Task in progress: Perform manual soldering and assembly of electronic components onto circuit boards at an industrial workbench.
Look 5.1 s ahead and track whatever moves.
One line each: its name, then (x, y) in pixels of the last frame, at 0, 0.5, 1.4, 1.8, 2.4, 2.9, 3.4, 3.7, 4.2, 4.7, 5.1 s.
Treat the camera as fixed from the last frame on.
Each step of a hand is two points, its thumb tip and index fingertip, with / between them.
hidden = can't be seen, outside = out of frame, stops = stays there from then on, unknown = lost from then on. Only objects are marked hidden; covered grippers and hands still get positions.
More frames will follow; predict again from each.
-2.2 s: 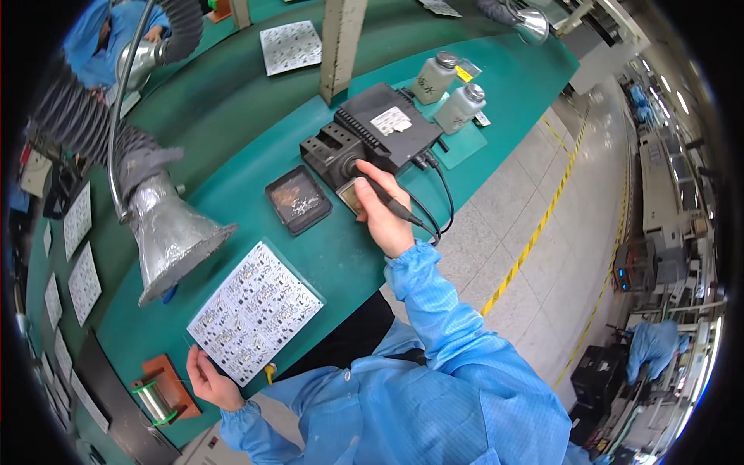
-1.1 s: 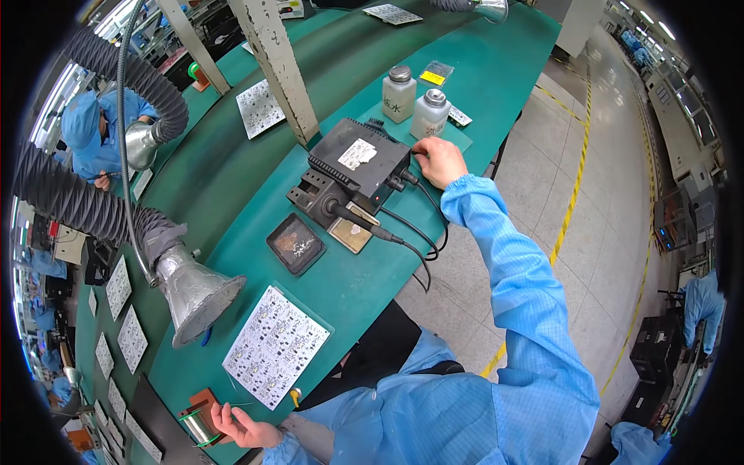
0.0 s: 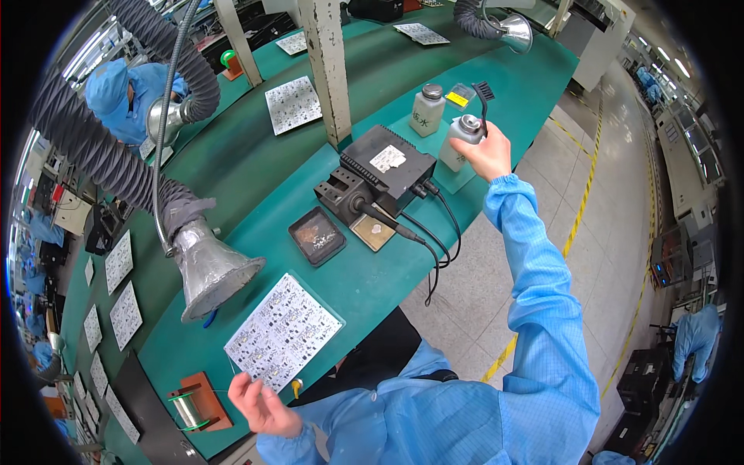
small black brush: (484, 110) (495, 123) (484, 125) (483, 125) (483, 124) (461, 119) (478, 97) (400, 220) (256, 322) (245, 330) (251, 320)
white solvent bottle with metal pump top: (460, 143) (467, 143) (460, 143) (460, 143) (460, 142) (448, 131) stops
white circuit board panel: (282, 332) (282, 332) (282, 332) (282, 332) (282, 332) (282, 332) (282, 332) (282, 332) (265, 347) (270, 348) (271, 346)
left hand: (265, 392)/(260, 382) (441, 168)/(426, 129) (465, 162)/(439, 139) (461, 160)/(440, 141) (461, 157)/(441, 140) (447, 142)/(436, 127) (337, 380)/(323, 370) (253, 382)/(243, 374) (247, 363)/(239, 358) stops
right hand: (457, 140)/(469, 128) (481, 137)/(490, 135) (495, 128)/(503, 137) (495, 129)/(502, 137) (494, 128)/(501, 136) (476, 118)/(485, 126) (494, 99)/(497, 95) (416, 212)/(414, 204) (270, 314)/(271, 309) (256, 317)/(257, 311) (259, 315)/(261, 309)

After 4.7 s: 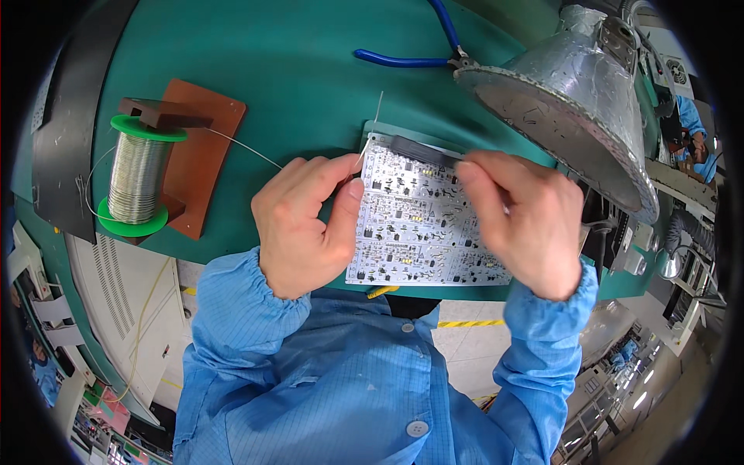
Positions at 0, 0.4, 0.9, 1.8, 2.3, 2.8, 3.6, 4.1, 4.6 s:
small black brush: (439, 158) (474, 169) (453, 209) (419, 205) (450, 207) (479, 208) (608, 267) (586, 245) hidden
white circuit board panel: (430, 215) (436, 218) (443, 215) (442, 216) (441, 212) (443, 215) (422, 196) (425, 201) (450, 222)
left hand: (354, 185)/(358, 166) (355, 186)/(361, 168) (367, 170)/(361, 175) (368, 164)/(362, 178) (365, 166)/(359, 182) (367, 163)/(361, 181) (308, 133)/(304, 153) (311, 145)/(303, 171) (339, 200)/(330, 189)
right hand: (484, 176)/(487, 168) (492, 181)/(495, 174) (488, 220)/(491, 212) (472, 221)/(477, 211) (481, 224)/(483, 214) (512, 238)/(517, 227) (600, 285)/(605, 277) (594, 253)/(593, 255) (536, 269)/(542, 258)

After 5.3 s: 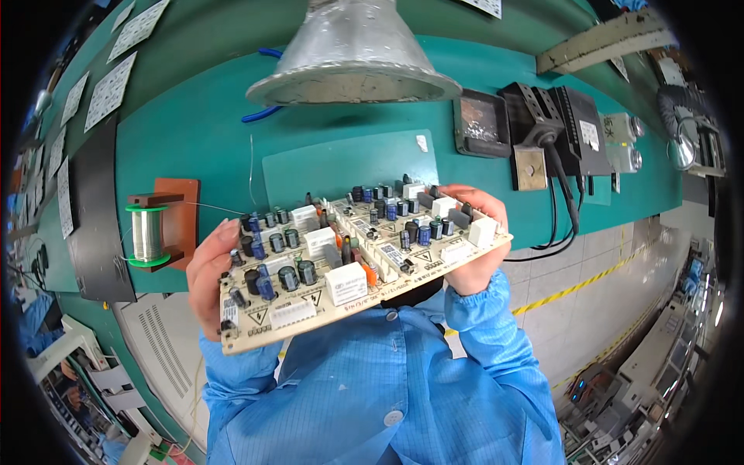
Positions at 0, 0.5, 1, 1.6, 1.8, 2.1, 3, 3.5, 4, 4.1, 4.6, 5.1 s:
white circuit board panel: (363, 258) (367, 264) (371, 277) (379, 302) (387, 300) (405, 273) (393, 262) (390, 261) (374, 259) (336, 290) (141, 62) (199, 45)
left hand: (252, 274)/(225, 254) (230, 278)/(219, 249) (257, 302)/(233, 272) (282, 354)/(249, 327) (322, 340)/(266, 305) (347, 273)/(283, 280) (319, 257)/(268, 252) (303, 251)/(258, 239) (298, 274)/(249, 256) (255, 323)/(216, 308) (111, 65)/(100, 80) (198, 22)/(171, 27)
right hand: (445, 211)/(460, 194) (420, 221)/(450, 195) (417, 237)/(444, 205) (441, 228)/(448, 211) (452, 220)/(453, 205) (460, 206)/(456, 195) (436, 218)/(454, 186) (458, 213)/(468, 194) (439, 226)/(465, 200) (415, 246)/(444, 213) (422, 222)/(442, 191) (426, 224)/(443, 194)

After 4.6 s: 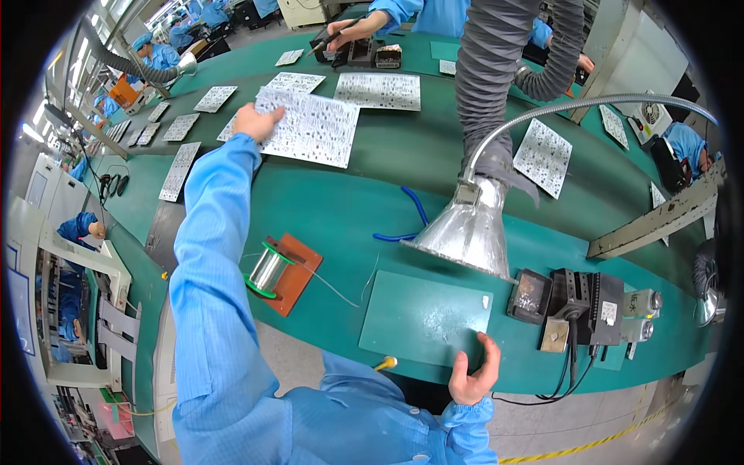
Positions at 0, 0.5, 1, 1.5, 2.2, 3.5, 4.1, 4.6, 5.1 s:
white circuit board panel: (306, 128) (353, 144) (346, 145) (327, 146) stops
white circuit board panel: (179, 171) (179, 171) (179, 171) (179, 171) (187, 169) (351, 371) (408, 343) (428, 322) (330, 293)
white circuit board panel: hidden hidden hidden hidden hidden (72, 233) (72, 233) (72, 233) (155, 219)
left hand: (282, 111)/(265, 113) (360, 123)/(336, 110) (392, 111)/(364, 97) (375, 140)/(349, 117) (194, 193)/(181, 188) (305, 348)/(312, 331) (373, 371)/(368, 349) (190, 221)/(178, 224) (196, 205)/(189, 214)
right hand: (465, 356)/(487, 339) (467, 358)/(487, 341) (464, 361)/(485, 344) (458, 357)/(477, 342) (479, 359)/(495, 343) (507, 363)/(520, 333) (506, 368)/(500, 342) (498, 360)/(501, 331) (422, 330)/(424, 286)

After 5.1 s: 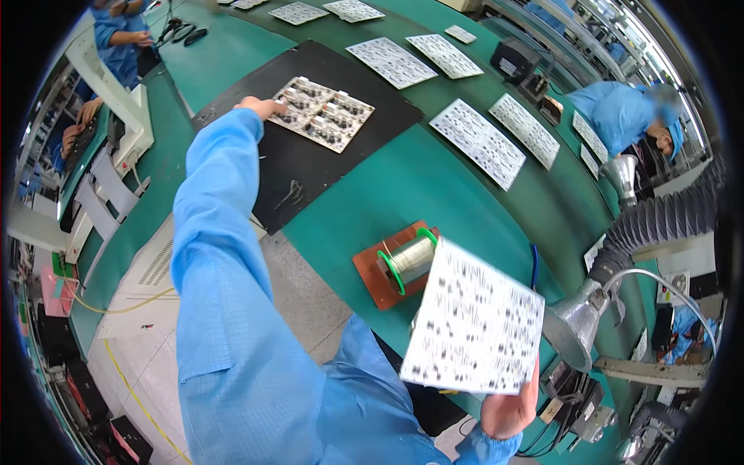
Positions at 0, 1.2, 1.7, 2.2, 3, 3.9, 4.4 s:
white circuit board panel: (477, 322) (602, 268) (481, 210) (465, 205) stops
white circuit board panel: (322, 113) (342, 126) (438, 228) (466, 356) (488, 366) stops
small red and white sticker: hidden (215, 100) (215, 100) (215, 100) (452, 373) (516, 384) (556, 367)
left hand: (276, 108)/(258, 112) (210, 117)/(217, 106) (270, 181)/(291, 154) (445, 363)/(449, 334) (481, 391)/(482, 367) (477, 383)/(478, 360) (474, 379)/(473, 357)
right hand: (532, 380)/(532, 340) (603, 360)/(616, 323) (488, 246)/(498, 236) (506, 442)/(546, 416) (499, 389)/(504, 385) (528, 389)/(527, 391) (547, 366)/(547, 370)

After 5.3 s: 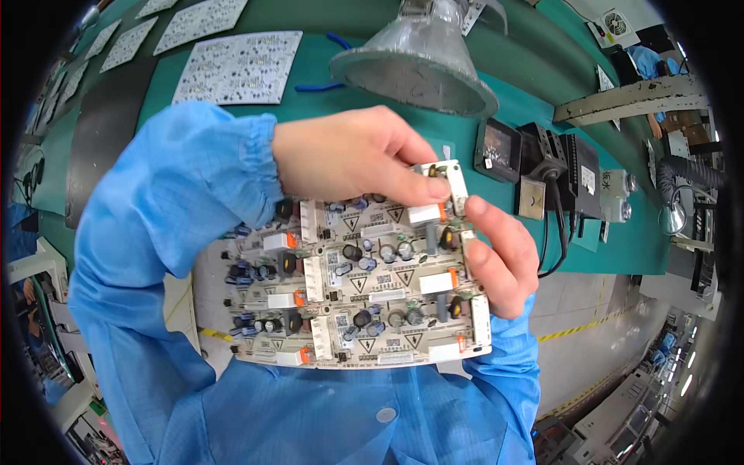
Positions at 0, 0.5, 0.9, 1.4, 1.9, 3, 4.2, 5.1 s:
black soldering iron: (555, 195) (555, 195) (555, 195) (555, 195) (555, 195) (554, 193) (428, 221) (440, 226)
white circuit board panel: (355, 273) (393, 316) (393, 322) (411, 290) (386, 264) (371, 215) stops
left hand: (440, 198)/(446, 199) (430, 252)/(450, 243) (417, 265)/(440, 243) (408, 301)/(449, 248) (397, 309)/(441, 253) (356, 176)/(368, 163) (358, 173)/(366, 161) (358, 172)/(365, 156)
right hand: (449, 251)/(477, 234) (466, 263)/(491, 245) (458, 268)/(477, 252) (461, 256)/(481, 240) (459, 254)/(469, 238) (570, 204)/(564, 188) (440, 247)/(444, 222) (456, 252)/(456, 227)

